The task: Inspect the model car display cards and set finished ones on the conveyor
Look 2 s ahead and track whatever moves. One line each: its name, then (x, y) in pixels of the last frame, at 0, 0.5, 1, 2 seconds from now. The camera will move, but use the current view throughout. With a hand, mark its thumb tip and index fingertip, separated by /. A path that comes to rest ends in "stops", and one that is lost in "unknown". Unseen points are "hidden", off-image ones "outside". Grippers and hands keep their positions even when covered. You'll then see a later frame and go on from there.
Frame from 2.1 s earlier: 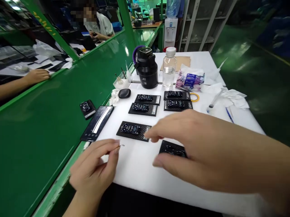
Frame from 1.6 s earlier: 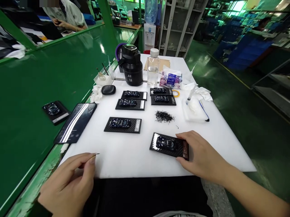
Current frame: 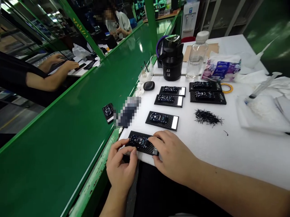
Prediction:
black model car display card: (143, 143) (151, 138) (155, 137) (157, 135)
clear plastic syringe: (263, 86) (263, 86) (235, 94) (168, 113)
tiny thin black pin: (135, 149) (149, 150) hidden hidden
left hand: (133, 150)/(134, 150) (144, 151)/(148, 153) (152, 147)/(155, 149) (156, 147)/(157, 145)

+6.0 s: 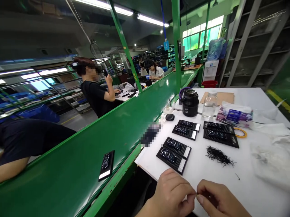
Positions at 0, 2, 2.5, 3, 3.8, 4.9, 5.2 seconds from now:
black model car display card: (106, 165) (176, 166) (250, 129) (238, 129) (238, 134) (241, 137) (241, 138)
clear plastic syringe: hidden hidden hidden hidden (288, 115) outside outside
left hand: (191, 190)/(196, 194) (164, 161)/(181, 149) (229, 124)/(234, 125) (230, 142)/(217, 116) (237, 152)/(227, 123) (236, 152)/(223, 125) (237, 152)/(223, 126)

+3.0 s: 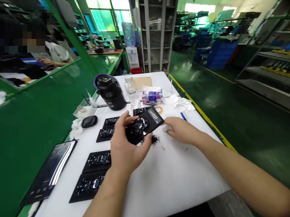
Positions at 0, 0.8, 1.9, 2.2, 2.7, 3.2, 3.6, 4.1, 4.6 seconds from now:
black model car display card: (144, 125) (148, 131) (150, 133) (150, 134) (150, 133) (150, 133) (150, 134) (149, 131) (152, 129)
clear plastic syringe: hidden (182, 97) (176, 103) (176, 103) (172, 101) (171, 101) (160, 115) (175, 117) (172, 116)
left hand: (150, 134)/(130, 112) (157, 140)/(139, 118) (156, 139)/(140, 119) (157, 139)/(140, 120) (156, 138)/(142, 120) (155, 138)/(142, 120) (152, 137)/(142, 121) stops
right hand: (167, 129)/(166, 125) (179, 62)/(181, 109) (191, 73)/(178, 116) (178, 73)/(179, 114) (190, 74)/(173, 112) (190, 73)/(174, 112) (166, 102)/(165, 126) (172, 100)/(176, 104) (184, 116)/(188, 119)

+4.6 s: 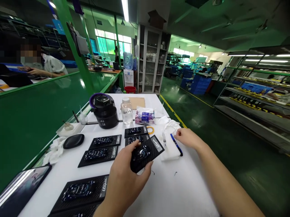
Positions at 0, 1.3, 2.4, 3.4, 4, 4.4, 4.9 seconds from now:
black model car display card: (146, 153) (152, 161) (154, 164) (184, 175) (179, 174) stops
left hand: (146, 160)/(138, 142) (151, 167)/(144, 148) (153, 171)/(146, 146) (186, 189)/(181, 165) (92, 148)/(92, 140) (97, 148)/(108, 127) (102, 144)/(104, 122)
right hand: (174, 138)/(178, 142) (160, 177)/(153, 158) (185, 164)/(180, 164) (194, 159)/(192, 158) (184, 178)/(180, 176) (181, 169)/(178, 168) (182, 168)/(181, 169)

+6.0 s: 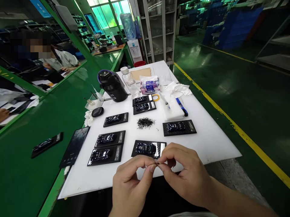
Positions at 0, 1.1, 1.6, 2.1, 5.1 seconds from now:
black model car display card: (149, 149) (149, 149) (152, 150) (150, 150) (108, 178)
left hand: (152, 163)/(156, 169) (149, 168)/(155, 167) (149, 152)/(152, 150) (148, 147)/(146, 142) (120, 186)/(95, 156)
right hand: (163, 165)/(161, 166) (161, 165)/(161, 166) (163, 160)/(154, 148) (162, 160)/(153, 150) unknown

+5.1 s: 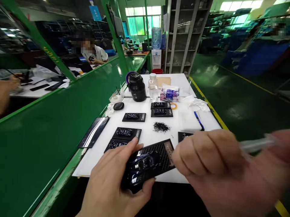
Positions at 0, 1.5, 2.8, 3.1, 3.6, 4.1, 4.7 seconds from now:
black model car display card: (149, 163) (150, 150) hidden (139, 106) stops
black model car display card: (134, 117) (134, 117) (140, 112) (164, 150) (168, 147) stops
clear plastic syringe: hidden (193, 152) (199, 112) stops
tiny thin black pin: hidden hidden hidden (177, 144) (172, 149) (172, 149) (167, 150)
left hand: (146, 176)/(139, 142) (147, 153)/(146, 130) (143, 121)/(142, 104) (160, 159)/(172, 142) (170, 149)/(172, 153) (167, 147)/(169, 153) (166, 148)/(165, 155)

